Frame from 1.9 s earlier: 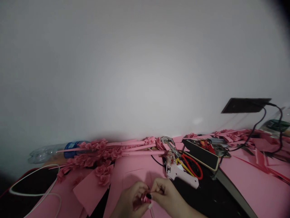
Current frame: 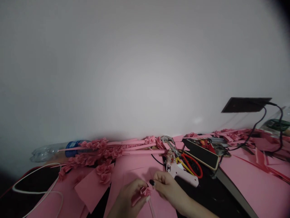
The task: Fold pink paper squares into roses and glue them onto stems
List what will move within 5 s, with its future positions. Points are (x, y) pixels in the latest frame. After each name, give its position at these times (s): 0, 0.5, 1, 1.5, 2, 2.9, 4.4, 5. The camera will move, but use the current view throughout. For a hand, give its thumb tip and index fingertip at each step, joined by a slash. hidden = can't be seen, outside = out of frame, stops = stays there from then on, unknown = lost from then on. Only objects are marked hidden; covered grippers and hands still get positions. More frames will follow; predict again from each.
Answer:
small pink paper rose: (145, 191) (144, 189) (146, 193) (146, 194) (144, 187) (138, 178) (125, 165) (104, 161)
left hand: (146, 195)/(147, 194) (147, 191)/(148, 185) (148, 199)/(149, 193) (147, 200)/(148, 195) (148, 193)/(147, 186) (140, 176)/(137, 172) (123, 165)/(123, 161) (108, 161)/(106, 153)
right hand: (150, 181)/(158, 187) (153, 173)/(157, 181) (148, 191)/(152, 194) (147, 187)/(156, 191) (152, 174)/(159, 183) (155, 176)/(155, 185) (154, 178)/(155, 187) (155, 178)/(153, 187)

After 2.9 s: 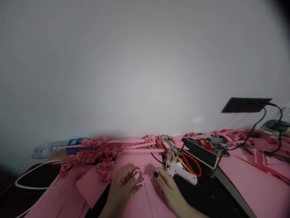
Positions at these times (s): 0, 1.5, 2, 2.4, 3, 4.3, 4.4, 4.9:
small pink paper rose: (138, 176) (126, 163) (105, 158) (105, 161) (106, 165) stops
pink paper square: (136, 160) (136, 160) (136, 160) (136, 160) (137, 179) (129, 170) (130, 170) (134, 171)
thin pale pink stick: (149, 201) (149, 201) (149, 201) (149, 201) (149, 201) outside outside outside
left hand: (139, 173)/(137, 170) (124, 163)/(124, 159) (108, 158)/(107, 151) (105, 159)/(107, 153) (130, 182)/(135, 166) (115, 162)/(116, 158) (116, 162)/(116, 158) (121, 165)/(120, 160)
right hand: (155, 174)/(154, 182) (154, 176)/(154, 184) (154, 176)/(153, 184) (154, 177)/(153, 186) (153, 180)/(151, 187) (157, 194)/(148, 188) (157, 194)/(148, 189) (155, 185)/(150, 183)

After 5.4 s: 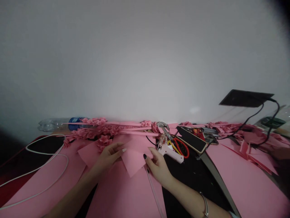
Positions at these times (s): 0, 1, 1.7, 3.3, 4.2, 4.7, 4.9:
pink paper square: (136, 154) (133, 183) (138, 157) (131, 156) (132, 154) (132, 158) (129, 163)
left hand: (127, 149)/(126, 147) (133, 153)/(133, 157) (133, 156)/(138, 155) (133, 154)/(139, 152) (134, 154)/(137, 146) (135, 159)/(139, 156) (137, 162)/(137, 160)
right hand: (144, 156)/(142, 151) (141, 157)/(141, 157) (150, 148)/(149, 152) (139, 170)/(130, 154) (146, 156)/(143, 154) (141, 162)/(148, 170) (140, 170)/(144, 176)

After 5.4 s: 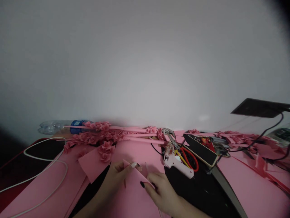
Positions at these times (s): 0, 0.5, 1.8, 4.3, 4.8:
pink paper square: (135, 181) (135, 178) (138, 167) (146, 172) (144, 172)
left hand: (136, 163)/(134, 173) (127, 154)/(132, 157) (127, 152)/(127, 158) (147, 179)/(149, 186) (145, 177)/(148, 178)
right hand: (145, 182)/(152, 191) (145, 178)/(153, 189) (153, 163)/(150, 174) (152, 162)/(147, 165) (149, 169)/(144, 159)

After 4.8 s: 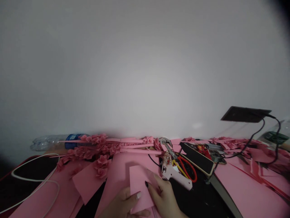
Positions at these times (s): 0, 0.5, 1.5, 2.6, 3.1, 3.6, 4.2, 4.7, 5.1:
pink paper square: (141, 187) (141, 186) (139, 184) (137, 182) (138, 183) (147, 187) (149, 183) (148, 185) (149, 188)
left hand: (143, 191)/(146, 193) (142, 189)/(143, 193) (143, 199)/(146, 184) unknown
right hand: (147, 182)/(142, 172) (149, 182)/(144, 181) (153, 197)/(137, 176) (147, 200)/(133, 184) (147, 200)/(138, 175) (144, 184)/(146, 190) (148, 179)/(150, 186) (146, 185)/(152, 193) (144, 186)/(143, 196)

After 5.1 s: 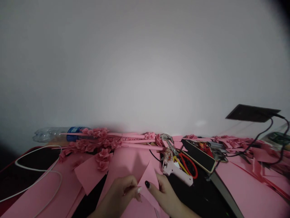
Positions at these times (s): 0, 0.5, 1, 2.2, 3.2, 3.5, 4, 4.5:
pink paper square: (150, 183) (151, 181) (151, 180) (151, 180) (155, 199) (152, 183) stops
right hand: (146, 181)/(144, 190) (147, 177)/(145, 185) (146, 178)/(144, 185) (146, 181)/(142, 187) (148, 189)/(144, 190) (148, 177)/(146, 179) stops

